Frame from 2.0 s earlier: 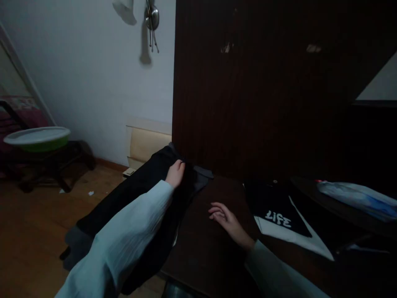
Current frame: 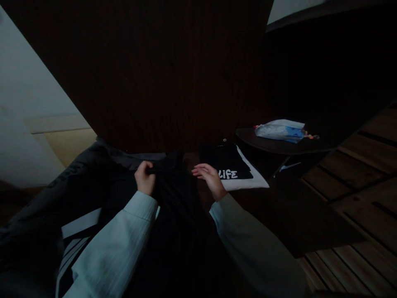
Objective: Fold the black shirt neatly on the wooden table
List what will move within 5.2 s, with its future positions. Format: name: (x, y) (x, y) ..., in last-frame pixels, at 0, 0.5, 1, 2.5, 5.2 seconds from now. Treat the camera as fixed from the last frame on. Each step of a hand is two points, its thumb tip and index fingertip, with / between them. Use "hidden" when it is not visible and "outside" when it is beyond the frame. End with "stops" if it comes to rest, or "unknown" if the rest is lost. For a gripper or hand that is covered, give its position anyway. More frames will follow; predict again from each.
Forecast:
black T-shirt: (172, 232) (168, 231) (162, 231) (169, 231) (156, 233)
right hand: (196, 167)/(195, 168) (174, 216)/(172, 214) (179, 186)/(182, 185) (191, 180)/(191, 179) (169, 207)/(182, 207)

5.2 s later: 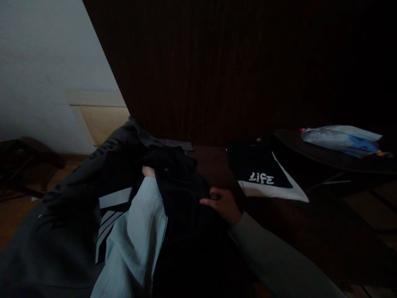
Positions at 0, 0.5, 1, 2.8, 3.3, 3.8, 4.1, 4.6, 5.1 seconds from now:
black T-shirt: (186, 223) (188, 222) (197, 228) hidden (328, 86) (282, 163) (227, 219) (210, 208) (213, 210)
right hand: (200, 200)/(212, 204) (194, 211)/(201, 209) (230, 217)/(232, 211) unknown

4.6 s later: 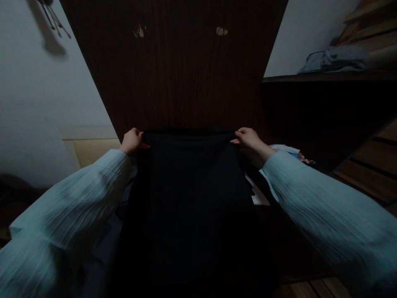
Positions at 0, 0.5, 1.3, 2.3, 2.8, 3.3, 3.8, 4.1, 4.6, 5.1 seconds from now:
black T-shirt: (189, 219) (195, 223) (190, 221) (189, 224) (189, 226) (189, 226) stops
left hand: (142, 134)/(143, 137) (157, 153)/(157, 153) (156, 176)/(155, 174) (155, 176)/(157, 173) stops
right hand: (234, 134)/(234, 135) (220, 148)/(219, 148) (216, 168)/(216, 165) (215, 168)/(214, 164) (211, 169)/(208, 163) (207, 170)/(205, 164) (206, 171)/(204, 167) (206, 171)/(203, 168) (192, 182)/(189, 174) (177, 198)/(177, 185)

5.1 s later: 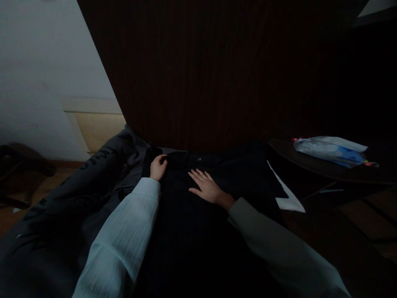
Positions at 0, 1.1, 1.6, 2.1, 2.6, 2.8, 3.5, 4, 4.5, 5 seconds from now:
black T-shirt: (202, 225) (194, 230) (190, 227) (192, 227) (190, 224) (189, 223) (186, 224) (189, 226) (193, 224) (195, 225)
left hand: (166, 161)/(168, 156) (168, 158)/(168, 146) (161, 151)/(166, 144) (159, 158)/(161, 155) (150, 153)/(148, 155) (154, 156)/(153, 157) (136, 144)/(127, 146) (147, 145)/(141, 147) (173, 164)/(170, 161) (162, 186)/(161, 177)
right hand: (189, 190)/(188, 174) (183, 182)/(187, 166) (171, 162)/(178, 153) (189, 148)/(188, 146) (194, 136)/(192, 136) (195, 132)/(191, 131) (190, 135)/(186, 133) (160, 179)/(158, 168) (181, 153)/(177, 156) (188, 163)/(187, 159)

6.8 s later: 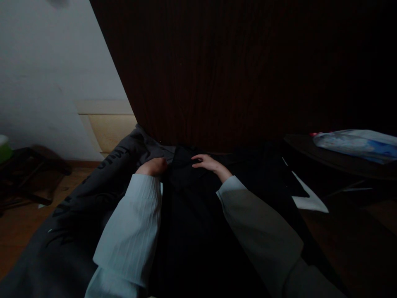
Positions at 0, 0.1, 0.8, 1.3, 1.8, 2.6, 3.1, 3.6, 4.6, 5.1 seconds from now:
black T-shirt: (208, 223) (208, 223) (207, 223) (209, 223) (214, 224) (220, 231) (224, 243) (220, 233) (222, 228) (222, 229)
right hand: (193, 167)/(190, 160) (193, 165)/(190, 160) (196, 165)/(192, 159) (197, 163)/(194, 162) (199, 162)/(193, 162) (193, 165)/(193, 165) (197, 170)/(200, 167) stops

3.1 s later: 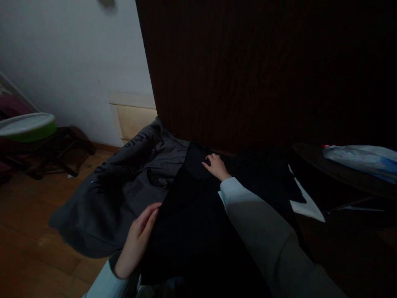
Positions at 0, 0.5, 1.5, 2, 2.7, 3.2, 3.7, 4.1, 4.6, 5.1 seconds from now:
black T-shirt: (216, 223) (215, 217) (217, 214) (216, 214) (216, 222) (213, 217) (207, 215) (202, 217) (211, 220) (213, 217)
left hand: (158, 210)/(161, 208) (172, 197)/(167, 203) (174, 189)/(170, 192) (174, 206)/(169, 199) (159, 215)/(155, 205) (193, 160)/(187, 150) (191, 165)/(192, 158) (188, 158)/(188, 159) (186, 161)/(192, 158) (183, 163)/(192, 157)
right hand: (203, 163)/(206, 161) (204, 163)/(206, 161) (205, 163)/(206, 161) (205, 163)/(206, 160) (207, 170)/(207, 162) (215, 198)/(217, 183) (212, 203)/(212, 187) (205, 222)/(208, 200) (238, 179)/(231, 171) (232, 147)/(229, 142)

